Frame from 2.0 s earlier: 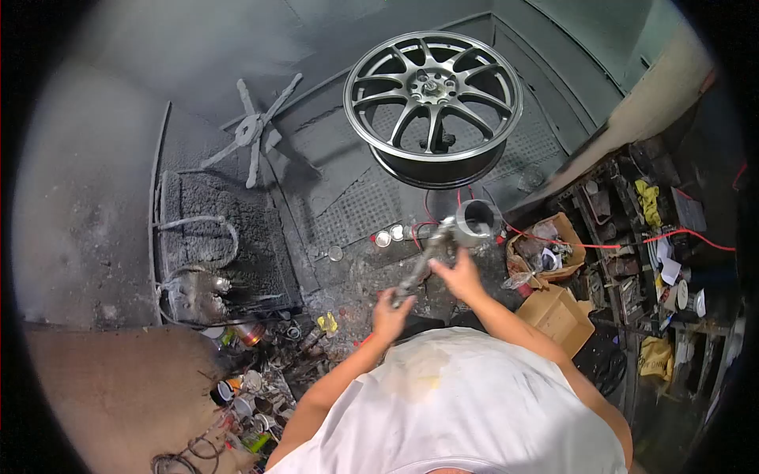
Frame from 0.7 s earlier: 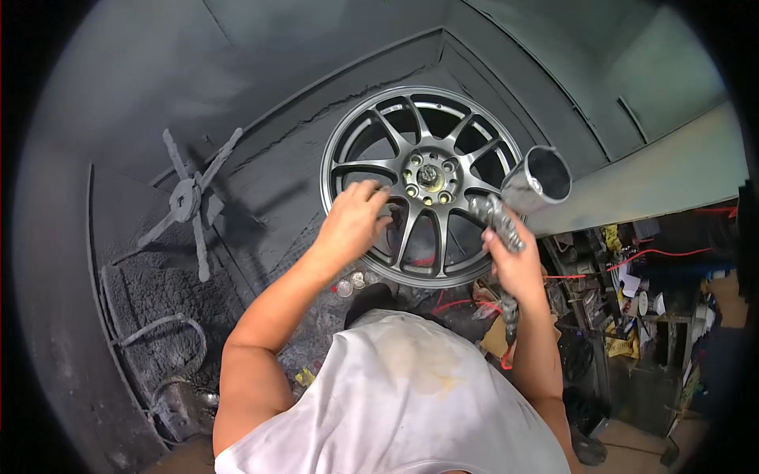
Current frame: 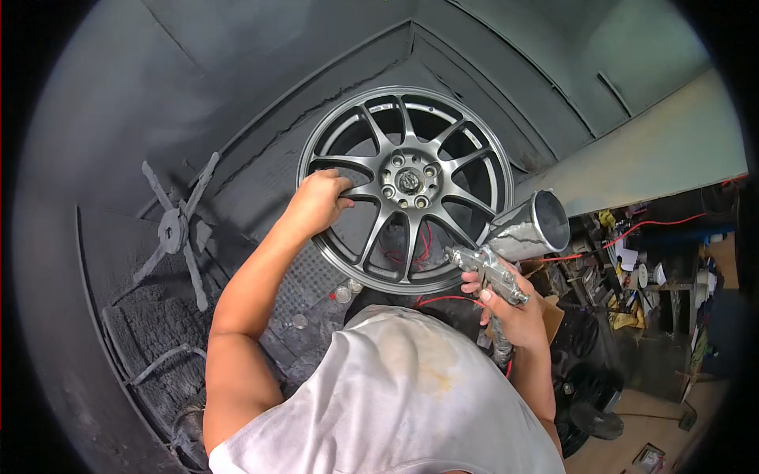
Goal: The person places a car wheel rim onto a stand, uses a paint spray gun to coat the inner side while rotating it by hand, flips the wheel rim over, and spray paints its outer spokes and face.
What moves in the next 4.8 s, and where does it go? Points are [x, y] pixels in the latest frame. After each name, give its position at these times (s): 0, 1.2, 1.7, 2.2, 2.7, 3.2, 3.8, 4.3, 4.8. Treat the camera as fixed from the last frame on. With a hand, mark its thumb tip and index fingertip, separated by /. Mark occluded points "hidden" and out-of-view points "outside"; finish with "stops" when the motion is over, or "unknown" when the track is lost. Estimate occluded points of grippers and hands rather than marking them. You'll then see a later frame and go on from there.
silver alloy wheel rim: [407, 186] [407, 186] [407, 186] [407, 186] [407, 186] [408, 186] [404, 181] [403, 178] [390, 169]
metal paint spray gun with cup: [498, 258] [500, 219] [528, 175] [549, 325] [549, 372] [562, 376] [567, 369] [588, 371] [598, 370]
left hand: [350, 204]/[351, 184] [399, 140]/[411, 134] [388, 211]/[374, 224] [479, 400]/[492, 381] [446, 402]/[442, 394] [449, 341]/[444, 320] [433, 330]/[432, 306] [415, 325]/[416, 303] [368, 294]/[364, 280]
right hand: [483, 290]/[482, 254] [478, 248]/[478, 211] [504, 211]/[505, 177] [539, 350]/[536, 315] [542, 394]/[539, 373] [552, 397]/[549, 372] [558, 385]/[560, 363] [572, 391]/[578, 368] [580, 385]/[589, 364]

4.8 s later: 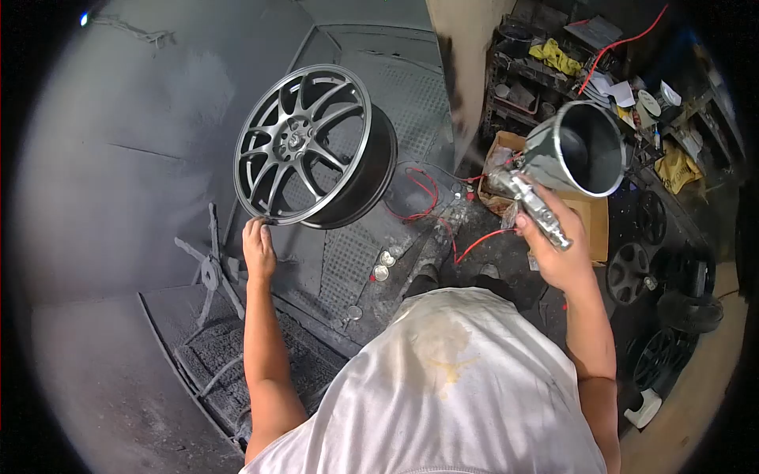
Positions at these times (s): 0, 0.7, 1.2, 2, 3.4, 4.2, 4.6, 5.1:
silver alloy wheel rim: [304, 143] [304, 145] [303, 144] [300, 152] [289, 161] stops
metal paint spray gun with cup: [540, 193] [489, 241] [522, 226] [476, 275] [501, 256] [463, 284] [500, 253] [512, 240]
left hand: [267, 226]/[269, 220] [317, 224]/[314, 210] [288, 232]/[292, 224] [313, 229]/[313, 219] [250, 248]/[252, 242] [288, 247]/[289, 235] [264, 245]/[270, 239] [252, 236]/[253, 235]
right hand: [515, 227]/[515, 192] [477, 271]/[474, 245] [501, 259]/[503, 225] [459, 309]/[453, 276] [472, 291]/[476, 253] [451, 315]/[446, 284] [480, 285]/[480, 248] [485, 275]/[488, 237]

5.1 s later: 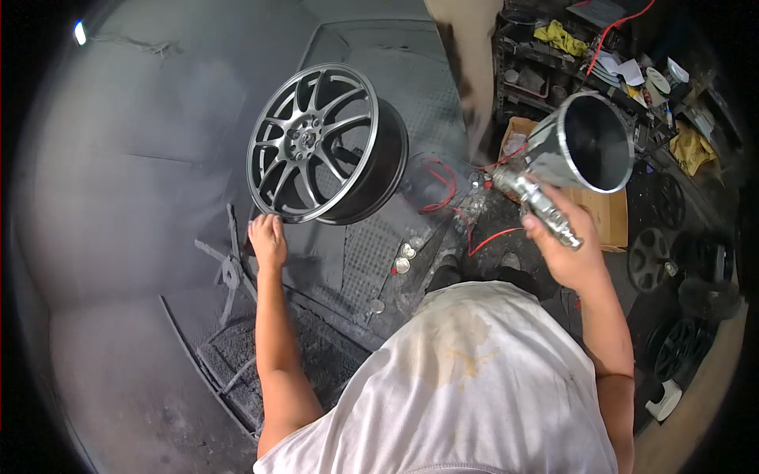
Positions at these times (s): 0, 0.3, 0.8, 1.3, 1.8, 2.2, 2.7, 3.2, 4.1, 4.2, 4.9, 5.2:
silver alloy wheel rim: [314, 142] [309, 147] [307, 148] [302, 153] [296, 157] [296, 157] [296, 157] [296, 157] [296, 157] [296, 157] [307, 151] [308, 153]
metal paint spray gun with cup: [548, 190] [497, 251] [488, 255] [479, 274] [515, 249] [533, 203] [439, 247] [316, 154] [227, 146] [227, 138] [225, 128] [225, 127]
left hand: [278, 219]/[279, 218] [320, 220]/[320, 212] [299, 231]/[301, 222] [262, 234]/[270, 232] [366, 316]/[366, 320] [419, 343]/[418, 348] [363, 259]/[370, 261] [376, 237]/[382, 227] [354, 244]/[363, 243] [337, 238]/[344, 236] [309, 223]/[314, 217] [338, 227]/[342, 220]
right hand: [525, 226]/[524, 189] [487, 287]/[475, 251] [477, 290]/[468, 256] [471, 308]/[461, 271] [505, 286]/[503, 248] [523, 240]/[521, 209] [447, 282]/[431, 246] [276, 209]/[296, 162] [217, 179]/[248, 144] [218, 169]/[247, 129] [221, 158]/[240, 127] [222, 158]/[238, 127]

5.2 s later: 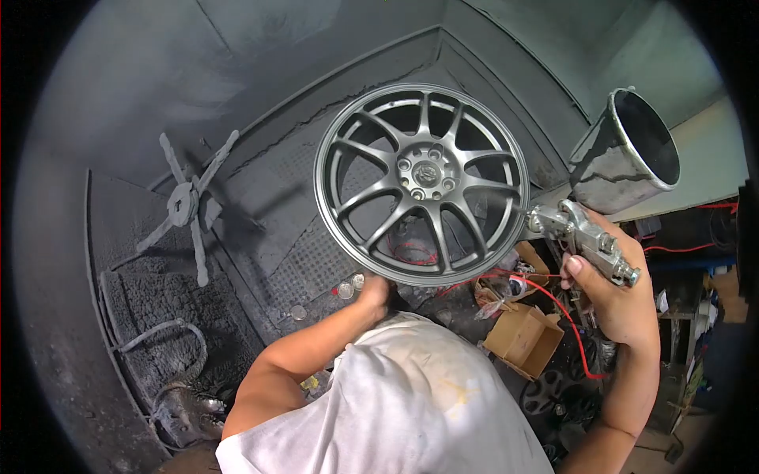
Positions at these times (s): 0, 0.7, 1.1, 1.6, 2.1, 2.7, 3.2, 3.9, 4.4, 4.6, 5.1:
metal paint spray gun with cup: [589, 228] [607, 248] [603, 253] [616, 267] [618, 273] [612, 286] [608, 294] [628, 284] [649, 289] [640, 313] [645, 305]
left hand: [388, 270]/[394, 264] [360, 249]/[369, 247] [382, 284]/[389, 281] [362, 245]/[368, 242] [400, 301]/[403, 294] [379, 257]/[387, 256] [386, 270]/[392, 268] [391, 268]/[402, 267] [372, 255]/[382, 256] [345, 233]/[354, 233] [379, 264]/[393, 267]
right hand: [568, 263]/[568, 216] [590, 285]/[593, 230] [589, 287]/[586, 241] [599, 299]/[601, 255] [603, 304]/[605, 260] [602, 313]/[603, 272] [597, 324]/[596, 280] [617, 307]/[611, 272] [636, 307]/[638, 275] [628, 334]/[626, 300] [631, 322]/[635, 294]

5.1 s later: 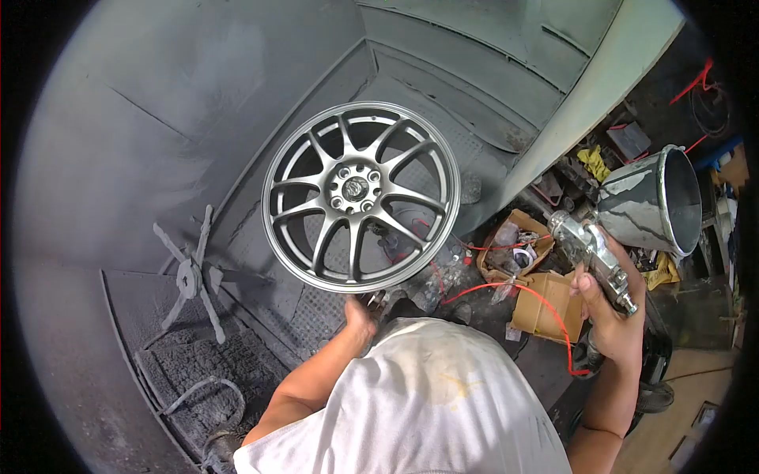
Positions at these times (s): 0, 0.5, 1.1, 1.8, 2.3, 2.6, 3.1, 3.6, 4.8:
metal paint spray gun with cup: [600, 246] [598, 258] [587, 272] [598, 269] [585, 302] [621, 257] [599, 282] [574, 317] [575, 326]
left hand: [349, 283]/[365, 281] [292, 251]/[306, 245] [333, 276]/[351, 274] [320, 268]/[336, 264] [314, 267]/[328, 262] [286, 256]/[300, 247] [317, 281]/[332, 273] [327, 281]/[339, 274] [375, 289]/[380, 280]
right hand: [580, 275]/[585, 237] [577, 291]/[577, 246] [569, 307]/[572, 258] [580, 300]/[583, 256] [567, 338]/[566, 286] [607, 286]/[614, 244] [592, 321]/[584, 269] [574, 360]/[560, 318] [577, 362]/[562, 325]

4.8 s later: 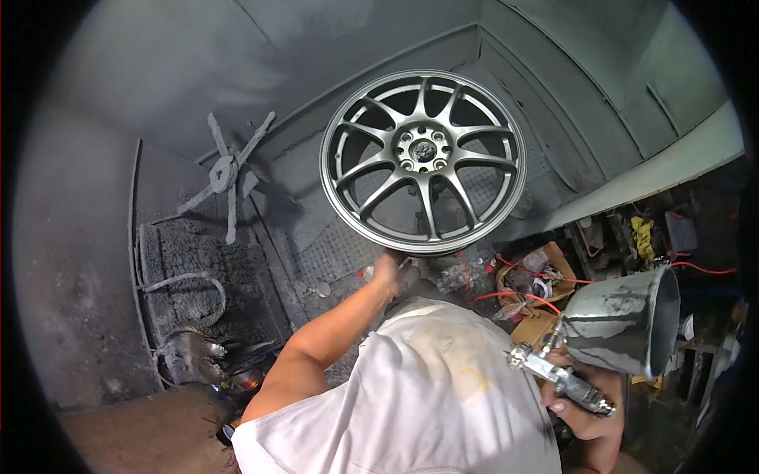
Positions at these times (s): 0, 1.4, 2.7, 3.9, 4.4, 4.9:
metal paint spray gun with cup: [569, 367] [574, 365] [538, 282] [594, 177] [477, 188] [590, 168]
left hand: [396, 251]/[404, 245] [405, 244]/[416, 243] [399, 255]/[404, 246] [392, 235]/[403, 239] [378, 225]/[386, 229] [370, 216]/[380, 217]
right hand: [555, 403]/[558, 360] [556, 401]/[561, 363] [522, 324]/[527, 272] [568, 191]/[582, 167] [451, 227]/[461, 182] [562, 189]/[578, 160]

